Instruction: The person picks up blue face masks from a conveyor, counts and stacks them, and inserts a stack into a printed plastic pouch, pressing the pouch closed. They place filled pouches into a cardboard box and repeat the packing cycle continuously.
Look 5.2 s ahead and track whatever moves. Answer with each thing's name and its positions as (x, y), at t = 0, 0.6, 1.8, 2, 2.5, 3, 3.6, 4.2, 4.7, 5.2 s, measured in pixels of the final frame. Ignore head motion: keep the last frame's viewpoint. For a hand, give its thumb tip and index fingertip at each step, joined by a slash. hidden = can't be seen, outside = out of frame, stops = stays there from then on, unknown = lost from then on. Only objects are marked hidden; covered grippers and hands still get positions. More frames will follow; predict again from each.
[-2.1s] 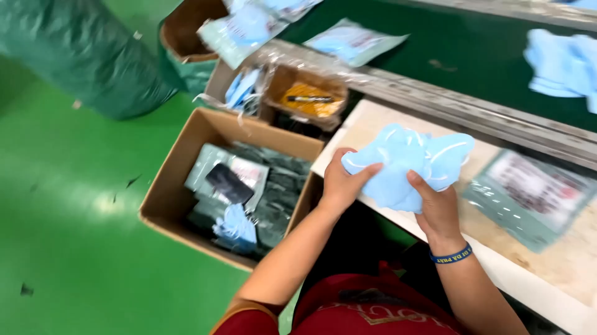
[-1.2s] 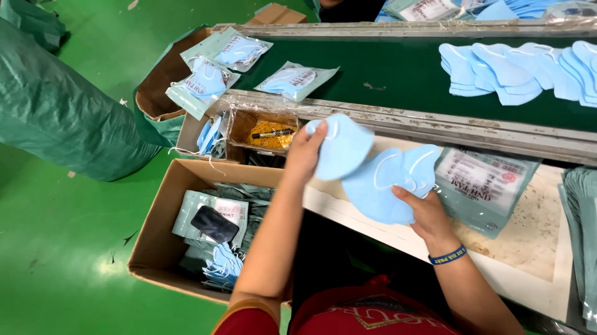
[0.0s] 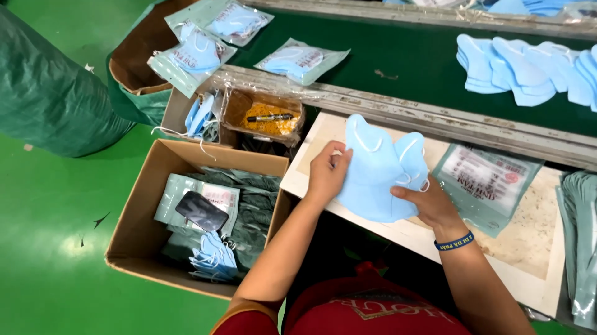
stack of blue face masks: (382, 174) (376, 181) (383, 199) (383, 207) (387, 198) (400, 210) (426, 262) (430, 251) (402, 213) (407, 193)
printed plastic pouch: (485, 184) (485, 184) (485, 184) (485, 184) (485, 184) (485, 184) (479, 176) (473, 181) (449, 189) (447, 192)
left hand: (350, 154)/(348, 155) (366, 192)/(355, 143) (379, 220)/(373, 181) (373, 223)/(370, 186) (376, 205)/(381, 180) (388, 226)/(386, 210) (418, 268)/(424, 240) (419, 254)/(436, 221) (401, 212)/(401, 198) (407, 201)/(406, 191)
right hand: (393, 192)/(392, 165) (389, 189)/(387, 169) (382, 208)/(393, 181) (382, 216)/(396, 188) (390, 216)/(397, 193) (402, 230)/(394, 214) (452, 218)/(455, 211) (459, 205)/(446, 196) (433, 194)/(425, 187) (411, 207)/(414, 186)

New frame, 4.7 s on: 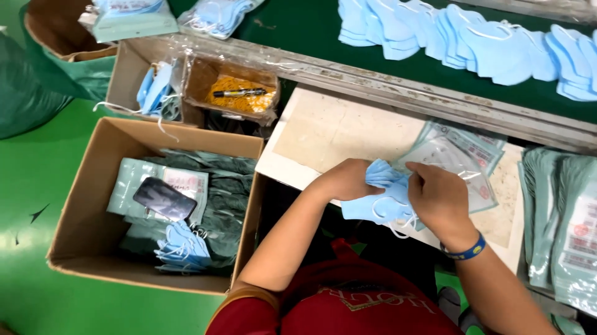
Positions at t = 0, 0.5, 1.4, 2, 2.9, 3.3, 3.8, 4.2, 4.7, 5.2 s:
stack of blue face masks: (382, 195) (386, 175) (393, 252) (391, 250) (176, 10) stops
printed plastic pouch: (450, 177) (441, 179) (384, 249) (390, 243) (181, 8) stops
stack of blue face masks: (371, 23) (371, 23) (371, 23) (371, 23) (371, 23) (371, 23) (290, 26) (355, 132) (358, 195) (392, 188)
left hand: (380, 195)/(379, 180) (386, 183)/(384, 172) (395, 240)/(392, 225) (380, 237)/(375, 226) (261, 104)/(263, 96) (291, 28)/(264, 24) (304, 45)/(276, 25) (343, 154)/(345, 94) (347, 208)/(342, 165) (355, 225)/(352, 164)
right hand: (414, 177)/(406, 169) (391, 189)/(395, 167) unknown

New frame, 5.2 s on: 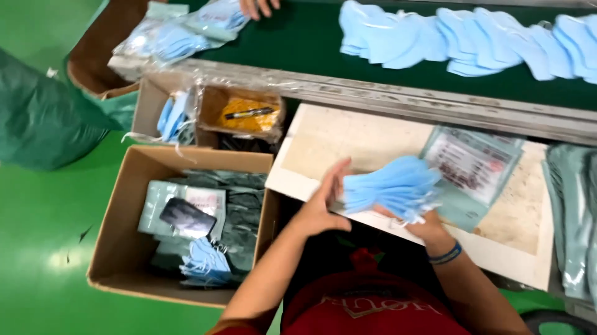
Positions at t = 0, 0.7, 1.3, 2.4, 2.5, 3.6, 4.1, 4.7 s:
stack of blue face masks: (392, 189) (416, 253) (417, 221) (407, 239) (406, 243) (245, 11) (182, 52) (182, 52)
printed plastic pouch: (466, 174) (454, 176) (456, 170) (405, 234) (406, 232) (242, 15) (180, 53) (180, 53)
stack of blue face masks: (474, 42) (474, 42) (474, 42) (474, 42) (474, 42) (474, 42) (381, 45) (377, 150)
left hand: (357, 229)/(352, 169) (408, 257)/(424, 215) (400, 224)/(410, 204) (389, 247)/(387, 244) (383, 228)/(382, 221) (257, 52)/(225, 38) (392, 56)/(356, 43) (365, 173)/(359, 128)
right hand: (367, 224)/(366, 200) (439, 207)/(440, 202) (450, 181)/(436, 176) (405, 232)/(399, 214) (412, 221)/(407, 211) (394, 71)/(407, 50) (373, 94)/(390, 71) (402, 169)/(397, 135)

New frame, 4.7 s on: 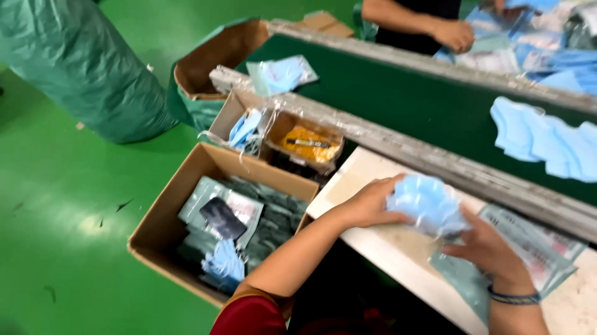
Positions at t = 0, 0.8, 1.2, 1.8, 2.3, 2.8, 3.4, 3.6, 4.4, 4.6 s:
stack of blue face masks: (426, 205) (398, 244) (428, 252) (439, 313) (436, 320) (431, 255) (437, 257) (441, 258) (435, 301) (429, 308)
printed plastic pouch: (508, 265) (508, 265) (508, 265) (492, 251) (503, 251) (503, 262) (470, 256) (438, 256) (442, 287) (435, 293)
left hand: (411, 222)/(414, 179) (386, 261)/(393, 228) (386, 282)/(397, 226) (427, 316)/(451, 280) (431, 325)/(430, 302) (432, 251)/(434, 239) (416, 266)/(430, 262) (417, 271)/(426, 276) (428, 291)/(426, 273) (417, 291)/(412, 282)
right hand: (446, 230)/(448, 197) (390, 266)/(400, 244) (402, 272)/(402, 253) (464, 283)/(469, 273) (479, 265)/(474, 250) (461, 258)/(460, 240) (424, 284)/(429, 263) (409, 296)/(415, 263) (442, 293)/(441, 286) (453, 303)/(453, 298)

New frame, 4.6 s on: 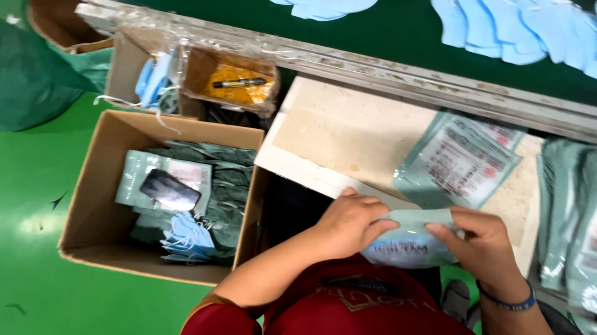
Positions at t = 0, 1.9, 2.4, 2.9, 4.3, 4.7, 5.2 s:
stack of blue face masks: (408, 248) hidden hidden hidden outside stops
printed plastic pouch: (410, 238) hidden hidden hidden outside stops
stack of blue face masks: (188, 237) (207, 264) (237, 246) (286, 215) (367, 176) (401, 207) (435, 256)
left hand: (394, 230)/(388, 221) (205, 281)/(217, 233) (207, 273)/(212, 260) (274, 215)/(286, 187) (355, 185)/(357, 168) (375, 237)/(379, 194) (439, 255)/(457, 227)

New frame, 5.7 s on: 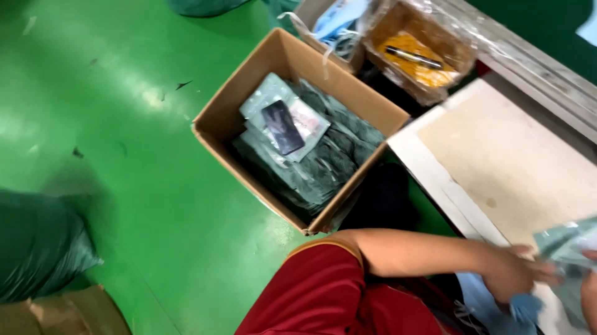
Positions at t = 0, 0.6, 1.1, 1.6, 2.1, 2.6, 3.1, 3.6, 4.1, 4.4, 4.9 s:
stack of blue face masks: (499, 305) (529, 247) (550, 262) (501, 331) (519, 310) (553, 194) outside stops
printed plastic pouch: (571, 261) outside outside (485, 314) (515, 299) (554, 186) outside stops
stack of blue face masks: outside outside outside outside outside outside outside outside (550, 173) (512, 180) (487, 213)
left hand: (500, 306)/(524, 300) (511, 249)/(518, 236) (493, 250)/(512, 253) (458, 314)/(468, 312) (495, 279)/(496, 264) (474, 139)/(473, 135) outside outside (488, 185)/(513, 143) (458, 206)/(481, 150) (451, 216)/(466, 180)
right hand: (588, 276)/(580, 269) (538, 262)/(550, 245) (506, 271)/(534, 239) (482, 296)/(487, 273) (507, 282)/(514, 282) outside (553, 114)/outside (570, 101)/outside (521, 222)/(537, 164) (470, 203)/(492, 179) (464, 231)/(487, 201)

